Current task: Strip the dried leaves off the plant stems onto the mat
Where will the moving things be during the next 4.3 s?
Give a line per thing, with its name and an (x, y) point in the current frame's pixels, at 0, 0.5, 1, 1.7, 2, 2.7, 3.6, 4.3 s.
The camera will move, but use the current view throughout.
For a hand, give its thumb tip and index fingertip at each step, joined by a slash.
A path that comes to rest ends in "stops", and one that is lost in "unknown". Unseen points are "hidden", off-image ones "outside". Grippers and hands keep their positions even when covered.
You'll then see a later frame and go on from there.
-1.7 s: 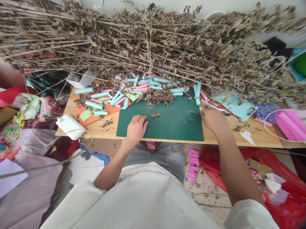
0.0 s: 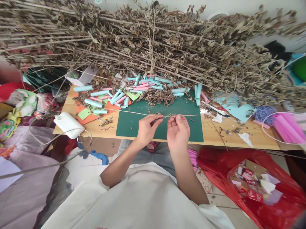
long thin dried stem: (152, 114) (155, 115) (174, 110) hidden hidden hidden hidden hidden
short dried stem: (220, 136) (220, 136) (220, 136) (220, 136) (220, 136) hidden (157, 109) (142, 119)
left hand: (162, 119)/(163, 117) (157, 121)/(160, 120) (150, 115)/(152, 114) (150, 116)/(151, 115) (151, 115)/(152, 114) (151, 114)/(153, 112) (158, 112)/(158, 112) (145, 119)/(147, 120)
right hand: (179, 115)/(180, 117) (180, 115)/(182, 117) (201, 119)/(203, 121) (242, 164)/(244, 170) (215, 153)/(217, 155) (218, 119)/(217, 111) (162, 101)/(163, 99) (155, 115)/(151, 115)

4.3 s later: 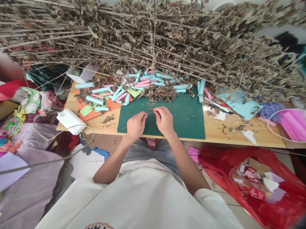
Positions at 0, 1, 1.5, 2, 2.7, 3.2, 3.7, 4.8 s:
short dried stem: (143, 116) (141, 117) (141, 131) hidden hidden hidden hidden hidden
small clump of dried leaves: (108, 118) (108, 118) (108, 118) (108, 118) (107, 118) (154, 110) (158, 110) (158, 110)
left hand: (146, 116)/(148, 117) (148, 115)/(149, 115) (142, 133)/(144, 132) (115, 152)/(116, 150) (110, 119)/(111, 117) (154, 111)/(155, 109) (157, 111)/(159, 108) (157, 112)/(158, 111)
right hand: (156, 112)/(152, 112) (156, 112)/(155, 112) (159, 109)/(160, 111) (163, 110)/(160, 109) (166, 110)/(162, 107) (165, 111)/(162, 106) (161, 111)/(158, 109) (161, 111)/(159, 112)

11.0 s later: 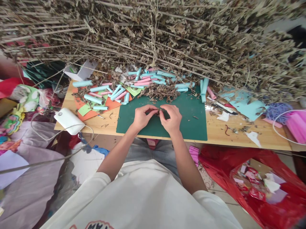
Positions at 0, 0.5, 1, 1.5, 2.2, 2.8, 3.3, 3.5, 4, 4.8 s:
left hand: (158, 111)/(157, 110) (158, 112)/(159, 111) (157, 110)/(159, 109) (156, 110)/(155, 110) (152, 104)/(154, 103) (140, 93)/(143, 93) (146, 95)/(149, 94) (158, 107)/(160, 106) (156, 109)/(157, 108) (157, 113)/(157, 113)
right hand: (162, 112)/(160, 109) (161, 112)/(159, 112) (160, 111)/(159, 107) (163, 111)/(161, 111) (160, 110)/(159, 108) (163, 109)/(160, 107) (169, 110)/(166, 102) (165, 110)/(164, 103) (163, 110)/(162, 107) (163, 111)/(161, 111)

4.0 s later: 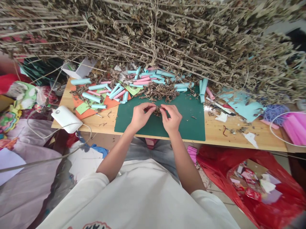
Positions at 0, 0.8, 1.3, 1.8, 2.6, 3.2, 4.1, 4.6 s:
left hand: (155, 108)/(156, 108) (155, 112)/(156, 113) (155, 113)/(156, 114) (154, 110)/(155, 110) (156, 111)/(156, 111) (156, 111)/(156, 111) (156, 112)/(157, 111) (155, 110)/(154, 110)

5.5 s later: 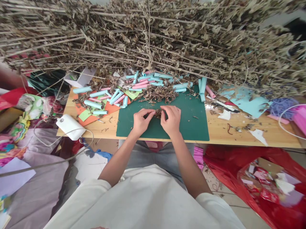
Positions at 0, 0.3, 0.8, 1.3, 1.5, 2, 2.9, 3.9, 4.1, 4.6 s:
left hand: (155, 112)/(155, 112) (155, 113)/(156, 112) (153, 112)/(157, 108) (155, 113)/(156, 112) (154, 112)/(155, 113) (155, 113)/(156, 111) (154, 112)/(155, 113) (154, 93)/(157, 91) (141, 95)/(144, 96) (136, 98)/(138, 101)

